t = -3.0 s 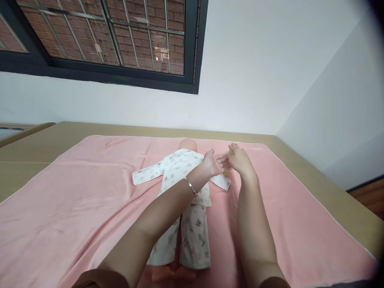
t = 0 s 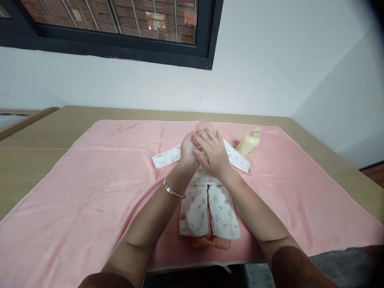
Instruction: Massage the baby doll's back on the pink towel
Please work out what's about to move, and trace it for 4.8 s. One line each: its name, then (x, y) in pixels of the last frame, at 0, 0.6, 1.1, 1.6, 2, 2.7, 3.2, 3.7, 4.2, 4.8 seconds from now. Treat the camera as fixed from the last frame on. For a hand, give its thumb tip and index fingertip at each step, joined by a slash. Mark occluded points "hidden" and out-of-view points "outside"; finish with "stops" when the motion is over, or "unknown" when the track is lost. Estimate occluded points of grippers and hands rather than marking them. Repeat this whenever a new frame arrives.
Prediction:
left hand: (191, 133)/(196, 130) (192, 139)/(197, 139) (193, 140)/(198, 140) (194, 140)/(199, 141) (197, 144)/(200, 140) (200, 144)/(202, 142) (203, 143)/(204, 139) (202, 143)/(201, 141) (201, 143)/(201, 143) (201, 144)/(202, 145)
right hand: (197, 152)/(192, 137) (201, 153)/(199, 143) (202, 152)/(199, 143) (204, 146)/(203, 139) (208, 145)/(209, 139) (209, 145)/(207, 141) (210, 146)/(208, 136) (210, 146)/(209, 139) (211, 147)/(208, 142) (210, 146)/(207, 143)

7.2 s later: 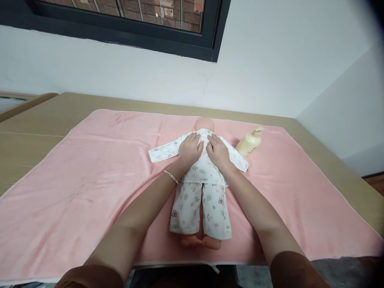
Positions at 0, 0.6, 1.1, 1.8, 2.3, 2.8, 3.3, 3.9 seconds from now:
left hand: (202, 142)/(202, 137) (202, 142)/(200, 136) (200, 142)/(198, 144) (200, 141)/(199, 135) (199, 141)/(199, 135) (200, 141)/(200, 136) stops

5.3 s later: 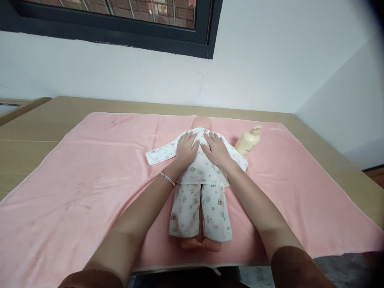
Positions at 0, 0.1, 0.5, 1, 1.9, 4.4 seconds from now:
left hand: (198, 140)/(198, 135) (198, 140)/(198, 134) (193, 139)/(197, 135) (192, 139)/(197, 135) (210, 144)/(203, 136) (211, 134)/(230, 121)
right hand: (202, 144)/(204, 134) (204, 143)/(205, 133) (201, 147)/(199, 137) (199, 150)/(198, 138) (247, 137)/(248, 121) (182, 237)/(198, 175)

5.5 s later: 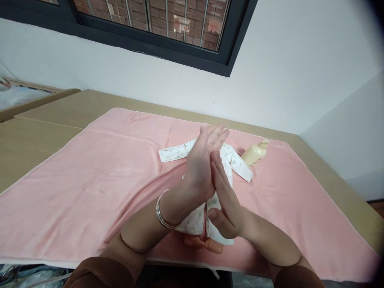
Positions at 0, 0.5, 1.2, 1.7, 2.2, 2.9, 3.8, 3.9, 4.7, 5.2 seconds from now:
baby doll in white patterned pajamas: (216, 180) (216, 180) (208, 178) (210, 178) (208, 178) (208, 177) (210, 177) stops
left hand: (203, 125)/(229, 123) (209, 127)/(213, 128) (200, 138)/(206, 140) (201, 139)/(206, 141) (202, 140)/(207, 142) (204, 142)/(208, 142) (208, 145)/(207, 139) (208, 145)/(209, 139) (209, 144)/(211, 144) (208, 146)/(210, 144)
right hand: (209, 214)/(216, 166) (209, 157)/(203, 147) (206, 156)/(206, 146) (208, 154)/(210, 144) (208, 155)/(211, 145) (214, 151)/(211, 147) (213, 150)/(216, 140) (213, 151)/(216, 140) (217, 151)/(216, 143) (219, 152)/(215, 146)

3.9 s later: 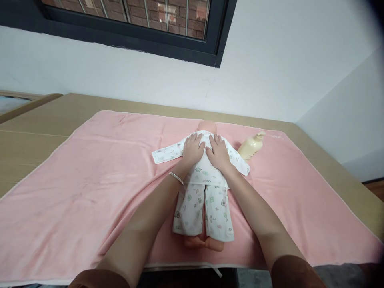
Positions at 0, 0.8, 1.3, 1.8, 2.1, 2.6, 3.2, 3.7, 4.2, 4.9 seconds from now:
left hand: (202, 142)/(203, 135) (203, 142)/(205, 140) (202, 143)/(204, 141) (202, 142)/(203, 140) (198, 141)/(201, 144) (205, 144)/(206, 141) (203, 142)/(203, 138) stops

